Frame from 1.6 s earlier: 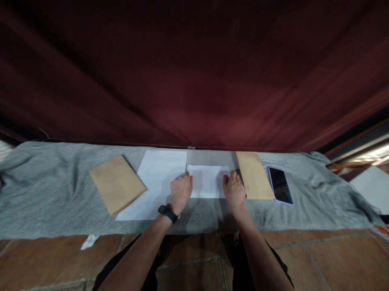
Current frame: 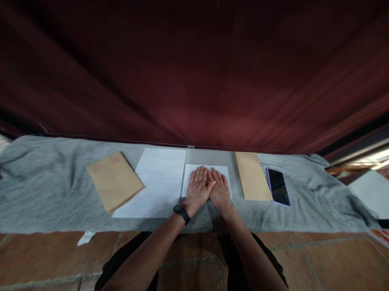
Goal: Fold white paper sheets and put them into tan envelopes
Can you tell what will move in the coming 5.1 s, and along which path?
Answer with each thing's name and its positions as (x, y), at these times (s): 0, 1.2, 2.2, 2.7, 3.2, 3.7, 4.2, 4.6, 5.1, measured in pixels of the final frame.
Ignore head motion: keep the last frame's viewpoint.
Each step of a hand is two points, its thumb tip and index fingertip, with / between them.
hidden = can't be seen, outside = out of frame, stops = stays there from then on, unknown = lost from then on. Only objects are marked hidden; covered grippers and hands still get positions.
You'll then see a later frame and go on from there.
left hand: (213, 183)/(207, 170) (200, 183)/(200, 171) (212, 181)/(210, 170) (205, 183)/(207, 169) (203, 180)/(199, 168) (201, 181)/(195, 168) (200, 181)/(200, 169) (201, 182)/(197, 169) (200, 182)/(196, 170)
right hand: (210, 184)/(208, 172) (200, 181)/(201, 171) (218, 179)/(220, 169) (206, 180)/(206, 170) (211, 179)/(216, 168) (217, 180)/(223, 169) (205, 184)/(206, 172) (212, 181)/(218, 169) (213, 186)/(216, 173)

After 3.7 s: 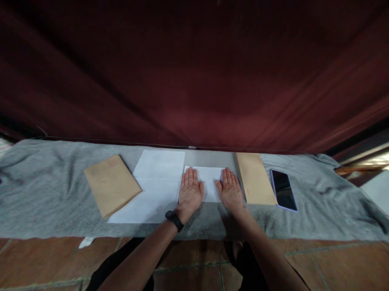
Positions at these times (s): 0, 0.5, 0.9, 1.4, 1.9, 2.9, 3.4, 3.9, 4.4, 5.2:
folded white paper sheet: (207, 184) (206, 184) (207, 184) (207, 184) (207, 183) (208, 183) (216, 167) (212, 186) (213, 188) (212, 189)
left hand: (200, 184)/(195, 170) (200, 184)/(199, 171) (200, 184)/(196, 171) (200, 184)/(196, 172) (192, 179)/(195, 172) (188, 174)/(193, 167) (198, 172)/(201, 172) unknown
right hand: (217, 182)/(224, 171) (204, 187)/(206, 174) (212, 183)/(219, 171) (214, 190)/(216, 175) (203, 203)/(200, 189) (205, 197)/(200, 186) (227, 175)/(219, 171) (234, 185)/(234, 174) (215, 188)/(215, 175) (215, 192)/(213, 178)

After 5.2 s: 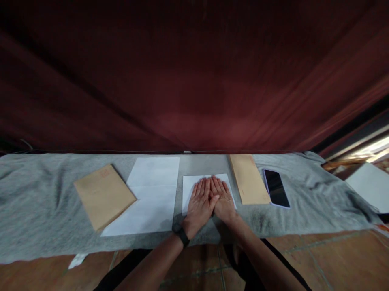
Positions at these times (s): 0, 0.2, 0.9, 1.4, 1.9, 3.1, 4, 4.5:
left hand: (217, 197)/(211, 181) (212, 195)/(205, 180) (201, 194)/(197, 180) (200, 194)/(195, 179) (213, 195)/(210, 181) (207, 200)/(208, 186) (201, 198)/(194, 184) (206, 211)/(202, 193)
right hand: (211, 195)/(208, 182) (213, 192)/(212, 180) (209, 192)/(210, 178) (211, 190)/(216, 177) (215, 190)/(217, 178) (207, 195)/(206, 183) (212, 191)/(217, 178) (212, 191)/(218, 178)

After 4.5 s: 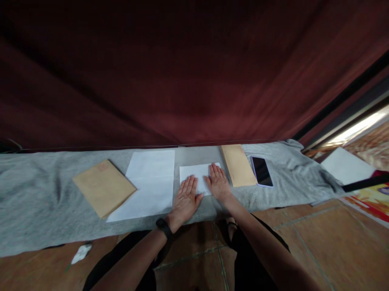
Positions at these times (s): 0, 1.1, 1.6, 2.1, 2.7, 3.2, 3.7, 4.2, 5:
left hand: (202, 195)/(197, 180) (199, 190)/(201, 175) (201, 179)/(203, 169) (207, 186)/(208, 174) (217, 209)/(215, 193) (209, 202)/(215, 197) (201, 183)/(199, 173) (193, 181)/(184, 171) unknown
right hand: (207, 178)/(211, 166) (205, 184)/(203, 175) (203, 177)/(203, 168) (208, 178)/(206, 168) (207, 179)/(206, 169) (204, 179)/(202, 170) (205, 178)/(204, 169) (208, 183)/(211, 170) (196, 199)/(196, 181)

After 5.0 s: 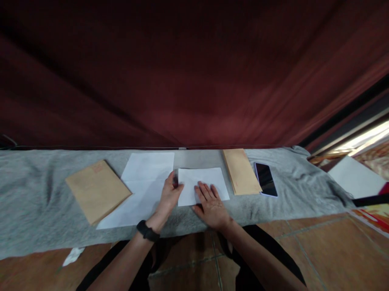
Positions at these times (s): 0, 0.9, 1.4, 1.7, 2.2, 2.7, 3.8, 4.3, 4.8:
right hand: (194, 208)/(196, 188) (220, 181)/(216, 177) (218, 189)/(220, 187) (222, 196)/(222, 201) (228, 193)/(230, 192) (207, 192)/(204, 181) (207, 185)/(206, 175) (201, 186)/(202, 175) (206, 187)/(211, 174)

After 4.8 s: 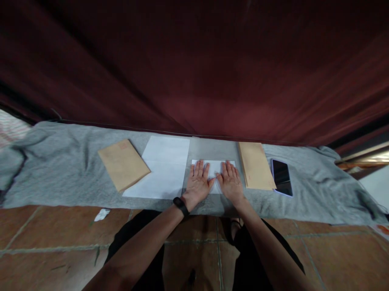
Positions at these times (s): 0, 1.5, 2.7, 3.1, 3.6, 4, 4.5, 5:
left hand: (214, 180)/(208, 165) (212, 176)/(214, 165) (196, 197)/(205, 189) (195, 196)/(202, 191) (212, 183)/(214, 171) (211, 175)/(209, 163) (205, 172)/(201, 159) (208, 173)/(204, 161)
right hand: (218, 175)/(224, 164) (217, 174)/(218, 164) (223, 190)/(227, 178) (219, 189)/(220, 179) (218, 181)/(215, 170) (218, 177)/(221, 166) (220, 173)/(225, 163) (217, 173)/(224, 162)

